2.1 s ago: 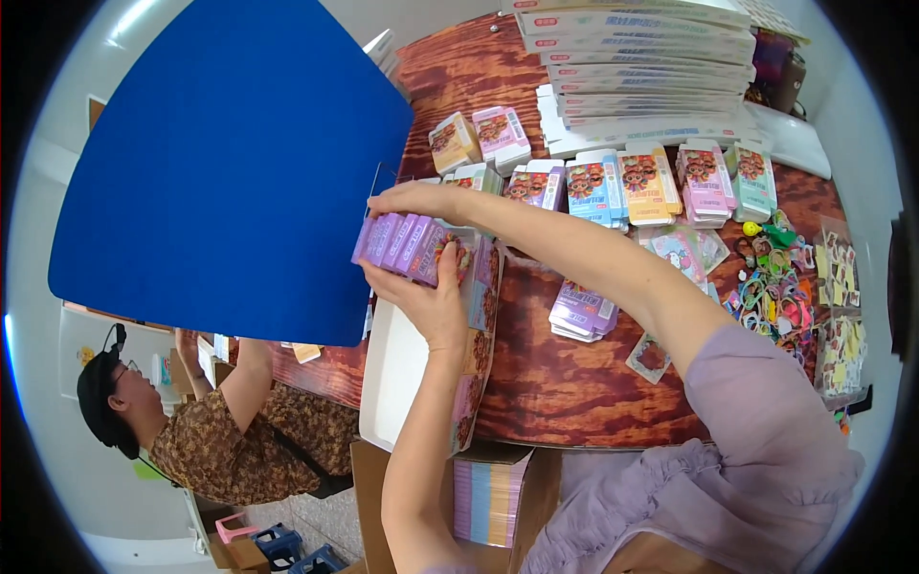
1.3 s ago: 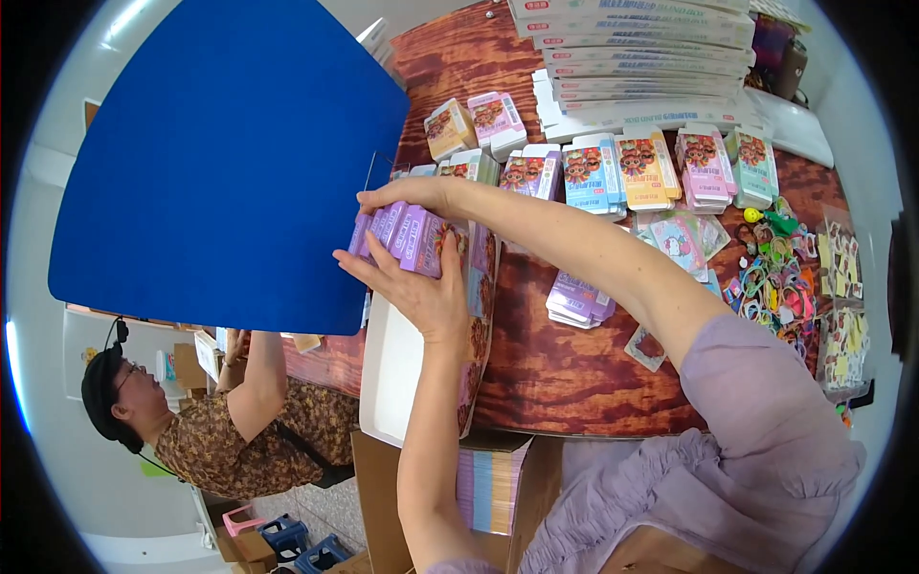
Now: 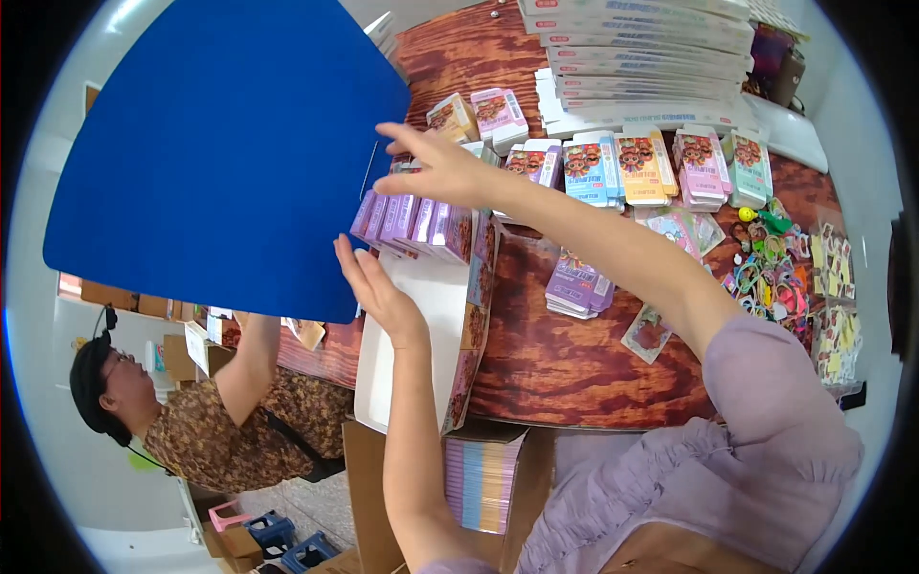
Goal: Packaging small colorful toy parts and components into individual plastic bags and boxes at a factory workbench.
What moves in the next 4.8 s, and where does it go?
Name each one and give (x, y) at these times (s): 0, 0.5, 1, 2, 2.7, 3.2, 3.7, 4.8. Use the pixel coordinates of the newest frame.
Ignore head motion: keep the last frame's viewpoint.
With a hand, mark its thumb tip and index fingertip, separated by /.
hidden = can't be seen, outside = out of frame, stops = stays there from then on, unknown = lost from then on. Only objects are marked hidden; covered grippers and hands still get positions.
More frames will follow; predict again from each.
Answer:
row of purple boxes: (412, 225) (412, 225) (395, 217) (408, 225) (422, 214) stops
left hand: (366, 251)/(350, 234) (419, 253)/(404, 247) (436, 250)/(394, 242) (445, 252)/(397, 241) (434, 263)/(400, 258) (438, 364)/(473, 375) (444, 443)/(444, 423) (599, 185)/(556, 147)
right hand: (375, 196)/(381, 143) (443, 251)/(423, 158) (428, 251)/(401, 197) (398, 215)/(386, 193) (676, 397)/(672, 384) (702, 405)/(700, 394) stops

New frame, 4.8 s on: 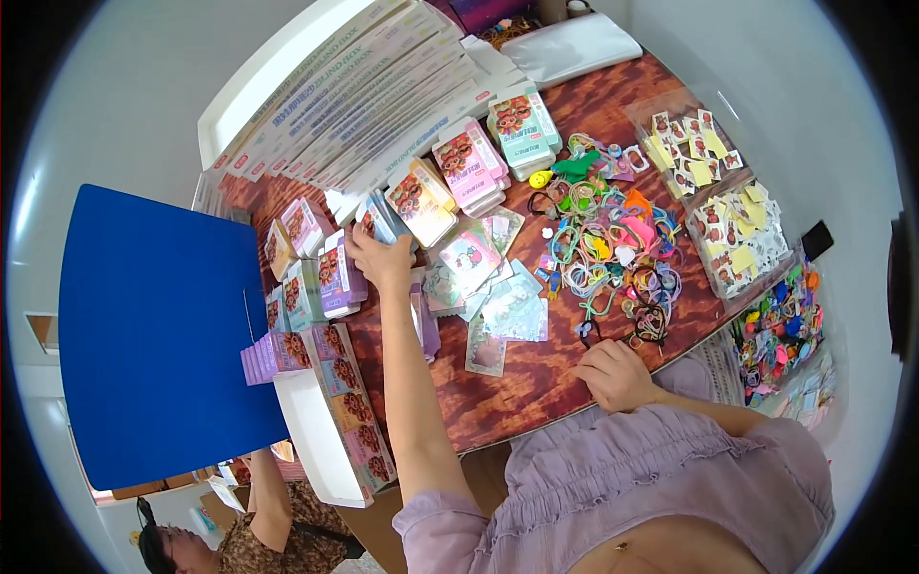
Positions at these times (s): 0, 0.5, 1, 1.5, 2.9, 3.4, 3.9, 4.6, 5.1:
stack of flat blue cartons: (378, 220) (371, 227) (369, 228) (373, 230) (449, 409) (436, 406) (442, 418) (447, 407) (450, 417)
blue printed carton: hidden hidden hidden hidden hidden hidden (429, 420) (425, 418) (537, 431)
left hand: (406, 235)/(356, 225) (389, 243)/(351, 231) (388, 240)/(355, 231) (382, 240)/(356, 233) (476, 435)/(430, 408) (468, 425)/(422, 404) (486, 431)/(427, 424) (464, 424)/(417, 414) (520, 451)/(511, 401)
right hand: (589, 380)/(580, 372) (589, 381)/(580, 373) (590, 381)/(579, 372) (591, 382)/(579, 371) (593, 368)/(583, 360) (595, 364)/(586, 358) (595, 369)/(586, 362) (554, 399)/(549, 395) (560, 424)/(556, 417)

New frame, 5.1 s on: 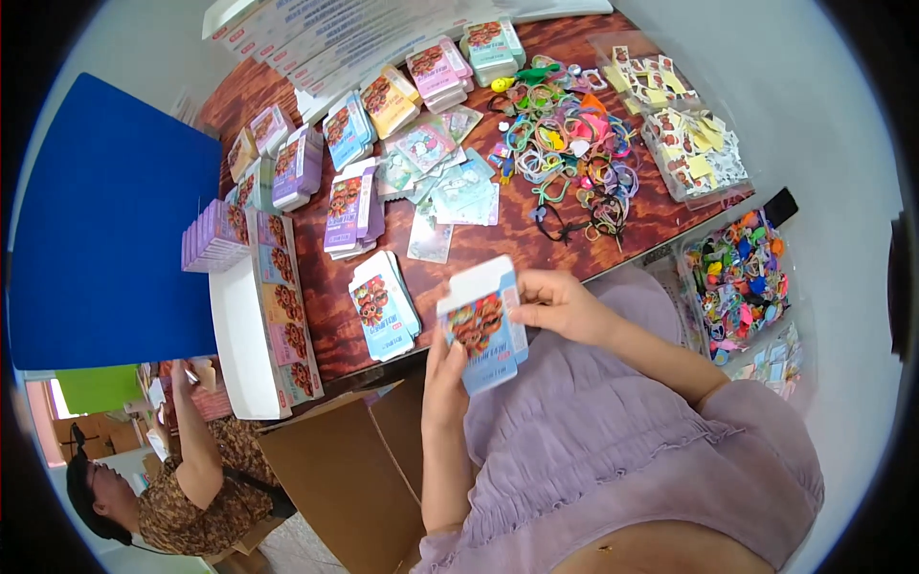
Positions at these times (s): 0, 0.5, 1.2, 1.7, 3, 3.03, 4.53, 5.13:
blue printed carton: (482, 326) (495, 318) (497, 334) (513, 319) (525, 347) (524, 346) (459, 305) (463, 292)
left hand: (461, 344)/(454, 298) (531, 361)/(515, 304) (469, 347)/(493, 302) (500, 341)/(480, 310) (509, 355)/(476, 314) (509, 355)/(477, 313) (489, 327)/(437, 289) (490, 320)/(438, 286)
right hand: (509, 315)/(504, 309) (510, 331)/(506, 306) (515, 322)/(496, 286) (527, 293)/(524, 275) (522, 311)/(524, 309) (523, 308)/(524, 307) (426, 143)/(411, 141) (430, 124)/(436, 118)

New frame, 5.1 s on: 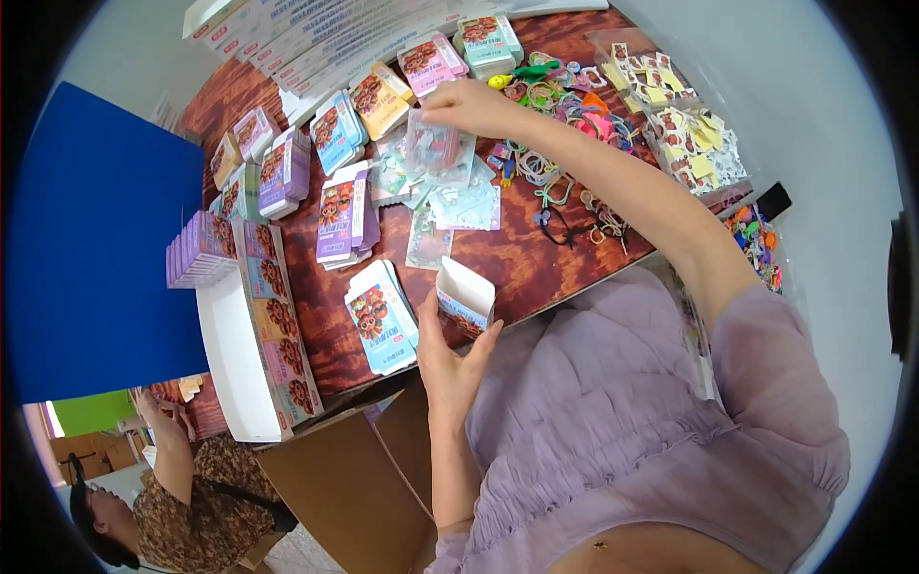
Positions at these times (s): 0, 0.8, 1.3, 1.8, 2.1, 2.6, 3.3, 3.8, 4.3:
blue printed carton: (465, 301) (479, 296) (512, 320) (521, 321) (518, 296) (484, 308) (484, 291) (481, 295) (474, 289)
pink holographic card: (432, 146) (508, 270) hidden hidden hidden hidden hidden hidden hidden
mint green cord bracelet: hidden hidden hidden hidden hidden hidden (529, 131) (489, 251) (486, 268)
right hand: (425, 126)/(431, 120) (499, 287)/(483, 232) (529, 293)/(512, 273) (540, 293)/(523, 276) (537, 274)/(524, 246) (511, 126)/(509, 128) (525, 126)/(508, 125) (497, 265)/(481, 253) (496, 272)/(492, 263)

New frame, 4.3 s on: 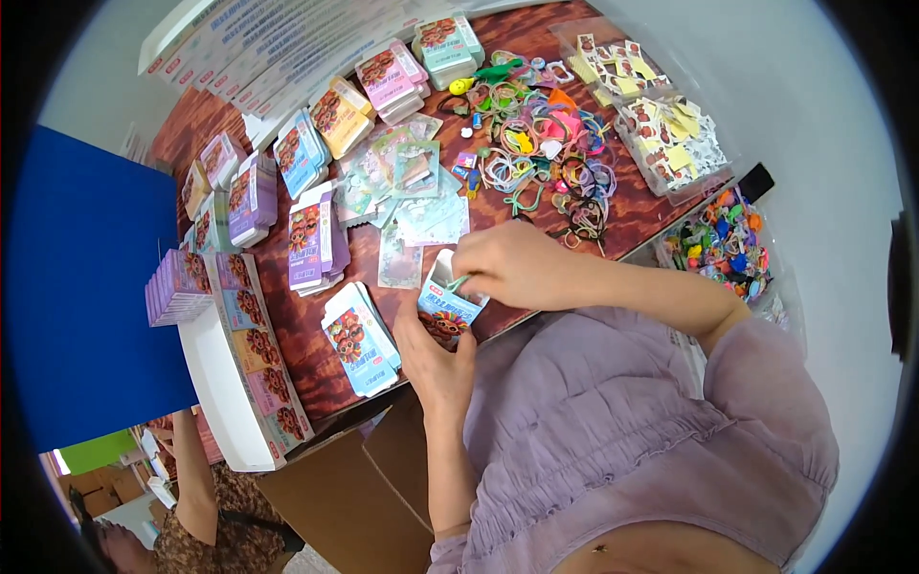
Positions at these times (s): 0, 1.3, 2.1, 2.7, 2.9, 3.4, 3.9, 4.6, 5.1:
blue printed carton: (449, 304) (450, 303) (446, 302) (442, 321) (446, 318) (452, 297) (482, 271) (484, 274) (472, 273)
small purple trinket: (467, 161) (467, 161) (462, 163) (467, 175) (453, 287) hidden hidden hidden hidden
left hand: (462, 326)/(412, 294) (470, 325)/(413, 295) (468, 321)/(411, 298) (471, 336)/(409, 308) (475, 335)/(415, 306) (494, 317)/(436, 278) (511, 296)/(461, 255) (508, 297)/(457, 259) (506, 296)/(446, 262)
right hand: (469, 287)/(465, 278) (470, 275)/(485, 264) (475, 183)/(475, 181) (468, 178)/(470, 171) (455, 286)/(461, 272) (485, 300)/(487, 290) (700, 168)/(697, 171) (691, 140)/(694, 142) (677, 116)/(693, 139)

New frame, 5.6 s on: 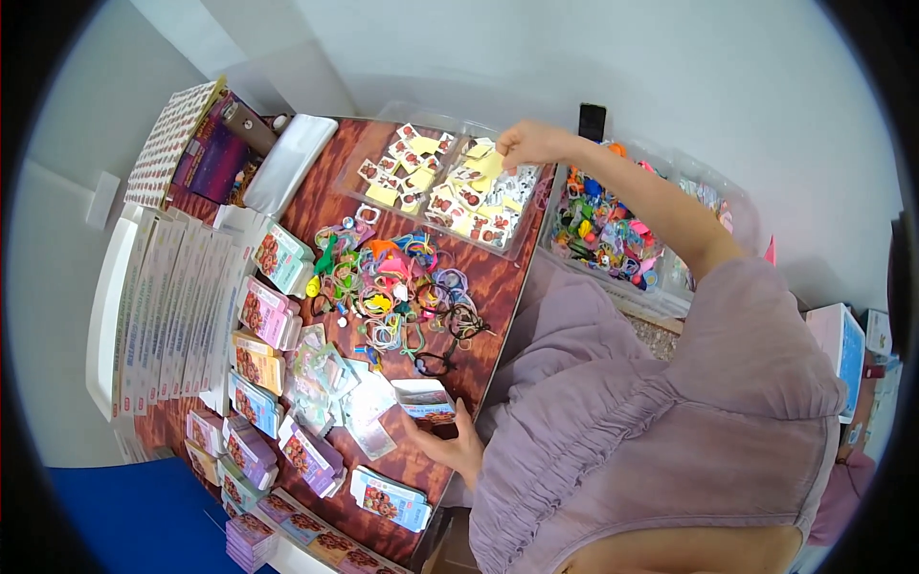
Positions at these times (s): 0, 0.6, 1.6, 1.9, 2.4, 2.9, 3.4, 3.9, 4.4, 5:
blue printed carton: (425, 402) (426, 403) (430, 382) (424, 413) (430, 415) (429, 413) (423, 407) (425, 410) (403, 397) (438, 409)
small cartoon stickers: hidden (501, 184) (427, 341) (401, 395) (404, 400) (408, 406) (402, 395) (401, 392) hidden hidden
left hand: (459, 402)/(402, 410) (460, 404)/(404, 411) (454, 391)/(403, 394) (447, 406)/(396, 416) (452, 406)/(396, 419) (451, 404)/(399, 420) (448, 405)/(394, 420) (449, 410)/(396, 421) (439, 400)/(387, 416) (442, 423)/(404, 411)
right hand: (504, 168)/(510, 167) (510, 188)/(509, 177) (432, 330)/(423, 318) (411, 392)/(405, 383) (385, 413)/(374, 411) (409, 396)/(389, 409) (419, 381)/(405, 374) (410, 384)/(408, 377) (413, 387)/(393, 373) (432, 385)/(413, 387)

